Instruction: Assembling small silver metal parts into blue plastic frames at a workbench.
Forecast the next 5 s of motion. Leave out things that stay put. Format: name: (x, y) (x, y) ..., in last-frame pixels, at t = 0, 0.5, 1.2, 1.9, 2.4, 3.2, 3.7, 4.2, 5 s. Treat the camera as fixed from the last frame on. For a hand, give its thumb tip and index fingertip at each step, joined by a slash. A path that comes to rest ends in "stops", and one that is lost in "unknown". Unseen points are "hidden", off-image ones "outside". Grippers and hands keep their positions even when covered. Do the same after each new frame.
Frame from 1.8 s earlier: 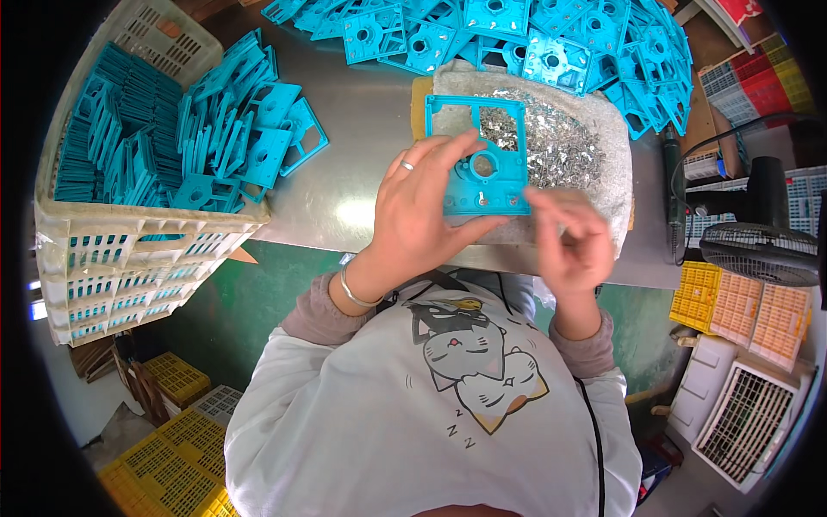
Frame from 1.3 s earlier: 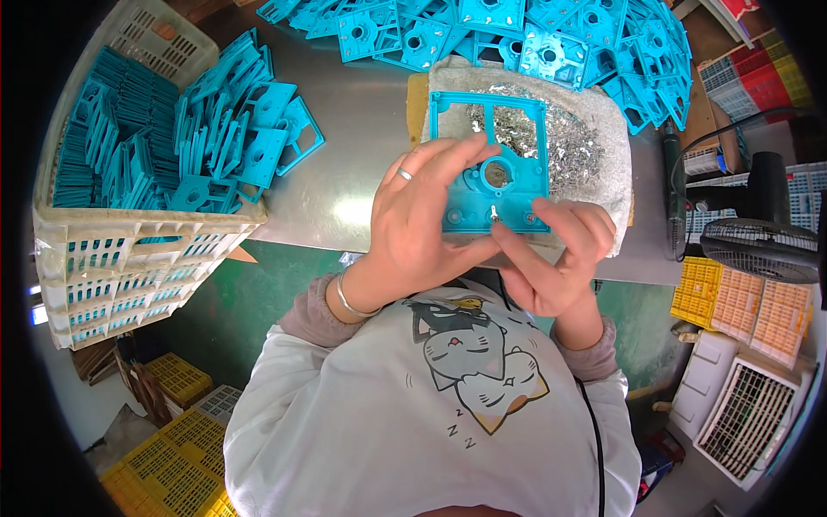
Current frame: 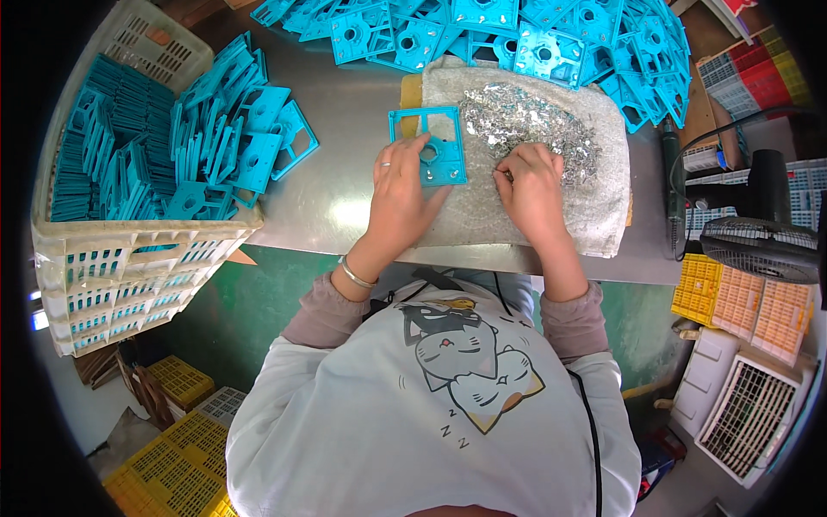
blue plastic frame: (428, 146) (426, 145) (426, 144) (429, 146) (429, 146) (428, 146) (477, 170) (477, 175) (611, 127)
small silver metal part: (501, 172) (552, 168) (583, 185) (570, 194) (509, 206) (501, 205) (466, 215) (458, 217) hidden
left hand: (446, 187)/(430, 138) (474, 190)/(475, 144) (470, 188)/(470, 184) (479, 196)/(484, 191) (490, 210)/(495, 200) (451, 191)/(432, 142) (485, 218)/(482, 155) (499, 223)/(471, 142) (501, 230)/(476, 149)
right hand: (499, 175)/(502, 171) (567, 170)/(556, 155) (595, 186)/(589, 174) (567, 199)/(581, 178) (517, 208)/(535, 184) (501, 211)/(526, 178) (477, 219)/(486, 202) (516, 222)/(519, 208) (607, 135)/(632, 122)

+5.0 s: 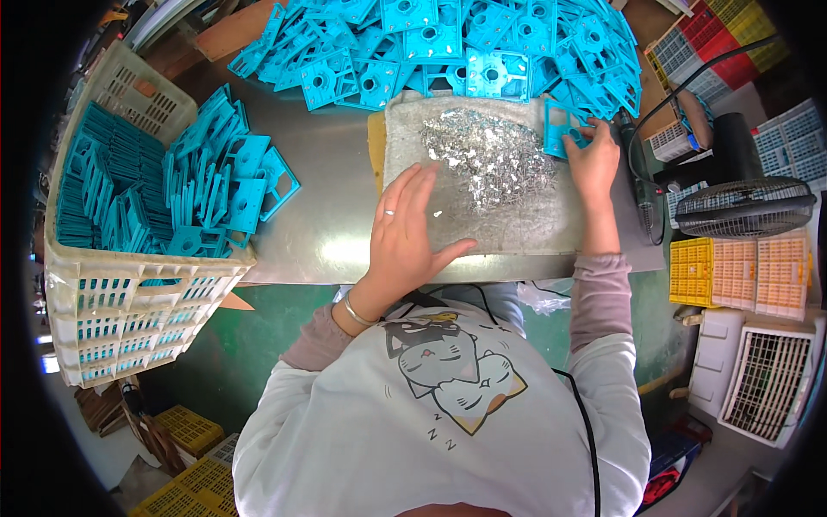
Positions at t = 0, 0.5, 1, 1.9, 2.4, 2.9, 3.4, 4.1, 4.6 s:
blue plastic frame: (275, 182) (275, 182) (273, 176) (383, 187) (398, 173) stops
small silver metal part: hidden hidden hidden hidden hidden (521, 174) (523, 175) (474, 208) (460, 217)
left hand: (469, 241)/(432, 171) (326, 193)/(296, 165) (287, 195)/(286, 189) (371, 162)/(361, 152) (412, 176)/(397, 148) (443, 202)/(455, 193) (440, 204)/(441, 201) (466, 220)/(468, 209) (423, 214)/(408, 171)
right hand: (564, 139)/(586, 121) (572, 132)/(593, 114) (553, 147)/(568, 125) (540, 174)/(540, 169) (512, 177)/(517, 172) (525, 179)/(526, 172) (527, 181)/(525, 174) (479, 216)/(488, 181) (465, 224)/(473, 193)

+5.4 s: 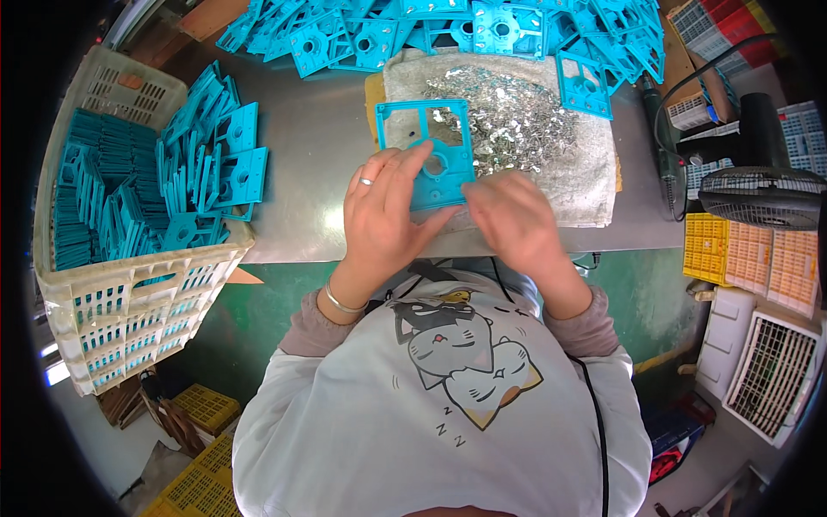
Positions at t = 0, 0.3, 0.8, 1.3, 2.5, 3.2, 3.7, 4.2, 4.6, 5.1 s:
blue plastic frame: (425, 154) (413, 147) (393, 134) (394, 132) (391, 135) (391, 135) (423, 142) (438, 158) (417, 136) (405, 130)
small silver metal part: (463, 189) (446, 174) (422, 153) (422, 153) (420, 154) (420, 154) hidden hidden hidden hidden
small silver metal part: hidden hidden (573, 123) (607, 143) (484, 177) (462, 187) (453, 179) hidden hidden hidden
left hand: (450, 204)/(432, 144) (434, 187)/(408, 137) (415, 171)/(385, 128) (415, 173)/(388, 129) (462, 187)/(463, 176) (458, 194)/(450, 169) (441, 186)/(418, 134) (450, 200)/(439, 149) (435, 176)/(404, 121) (422, 168)/(396, 124)
right hand: (473, 208)/(470, 191) (526, 167)/(523, 148) (575, 127)/(578, 124) (603, 147)/(605, 147) (490, 178)/(488, 173) (468, 192)/(466, 187) (459, 182)/(461, 177) (464, 223)/(461, 206) (562, 126)/(559, 119) (582, 121)/(581, 118)

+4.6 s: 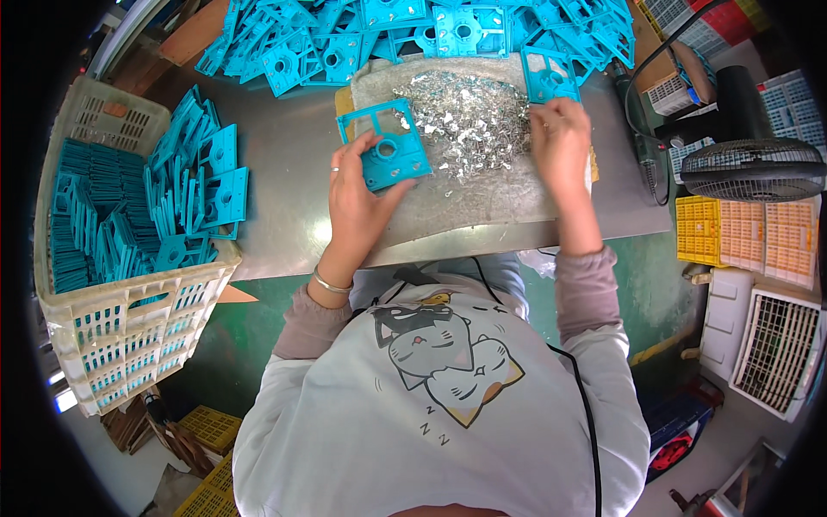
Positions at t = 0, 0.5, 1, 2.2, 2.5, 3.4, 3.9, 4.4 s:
blue plastic frame: (385, 145) (373, 140) (371, 141) (371, 141) (372, 141) (414, 166) (519, 92) (551, 70)
small silver metal part: hidden hidden (544, 113) (454, 192) (452, 182) (409, 205) hidden hidden
left hand: (408, 183)/(372, 132) (395, 175)/(365, 135) (441, 201)/(450, 192) (446, 196)/(453, 194) (402, 177)/(373, 140) (440, 200)/(408, 136) (457, 212)/(405, 137) (441, 208)/(394, 147)
right hand: (532, 121)/(527, 114) (552, 114)/(551, 112) (549, 115)/(552, 116) (461, 196)/(468, 175) (455, 188)/(464, 164) (434, 228)/(419, 209) (516, 104)/(544, 80) (550, 77)/(574, 59)

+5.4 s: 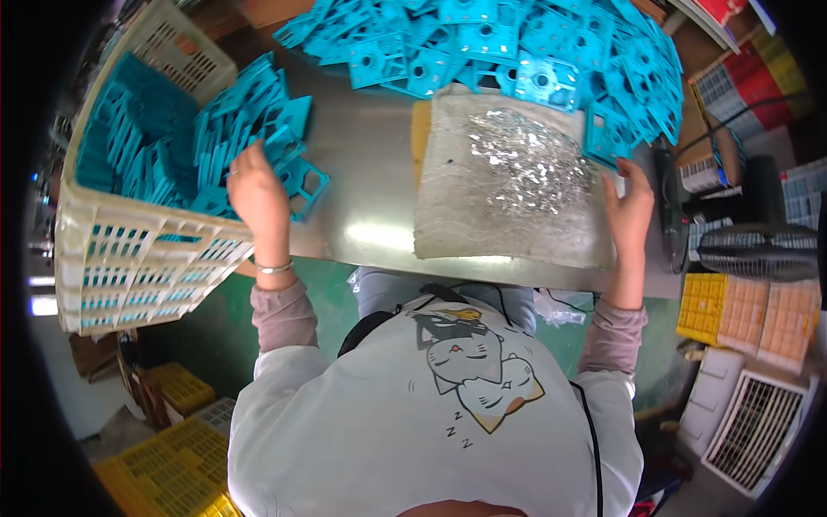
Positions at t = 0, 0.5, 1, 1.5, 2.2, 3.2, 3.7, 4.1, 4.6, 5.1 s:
blue plastic frame: (280, 155) (404, 121) (420, 156) (420, 156) (420, 156) (420, 156) (420, 156) (420, 156) (418, 162) (436, 169)
blue plastic frame: (301, 189) (332, 195) stops
small silver metal part: hidden hidden hidden (535, 175) (535, 189) (513, 193) (510, 200) (496, 205) (501, 197) (505, 202)
left hand: (266, 161)/(264, 145) (421, 170)/(421, 165) (470, 188)/(478, 181) (473, 187)/(479, 179) (473, 180)/(475, 171) (499, 191)/(498, 190) (500, 198)/(503, 200) (490, 210)/(489, 204) (441, 197)/(417, 154) (453, 209)/(441, 164)
right hand: (609, 176)/(622, 162) (543, 170)/(543, 164) (524, 156)/(527, 158) (537, 175)/(540, 175) (536, 194)/(574, 168) (520, 200)/(549, 170) (516, 204)/(543, 177) (502, 208)/(527, 181) (505, 203)/(509, 197) (486, 229)/(491, 226)

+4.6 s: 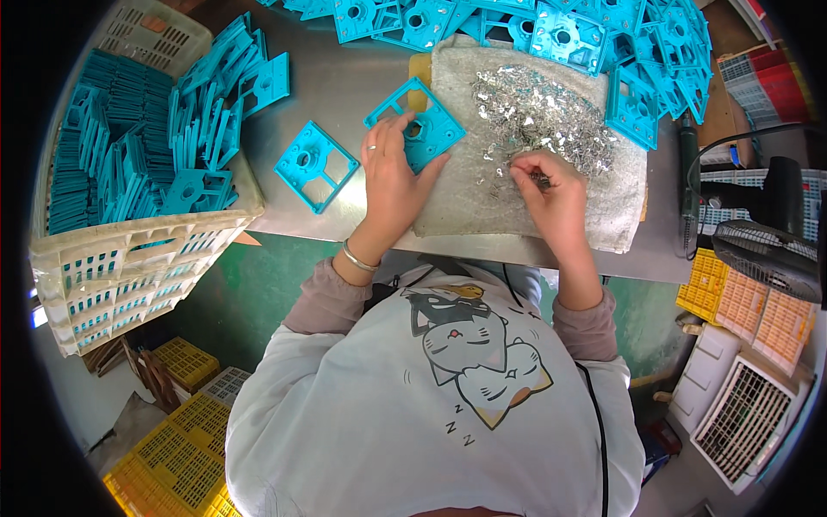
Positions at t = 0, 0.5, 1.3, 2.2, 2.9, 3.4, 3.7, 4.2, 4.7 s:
blue plastic frame: (415, 125) (436, 135) (472, 152) (480, 157) (437, 133) stops
small silver metal part: (510, 164) (515, 172) (525, 187) (521, 193) (461, 158) stops
small silver metal part: hidden hidden hidden hidden (594, 170) (604, 195) (611, 199) (608, 206) (586, 208)
left hand: (441, 162)/(413, 115) (455, 177)/(441, 128) (482, 200)/(482, 144) (497, 212)/(484, 147) (448, 174)/(437, 122) (507, 195)/(519, 148) (554, 191)/(559, 187) (572, 196)/(571, 195) (578, 214)/(584, 202)
right hand: (515, 172)/(520, 165) (493, 199)/(498, 197) (532, 192)/(546, 177) (592, 186)/(595, 177) (597, 173)/(602, 168) (600, 198)/(607, 195) (611, 203)/(617, 196) (604, 209)/(610, 205) (587, 213)/(601, 187)

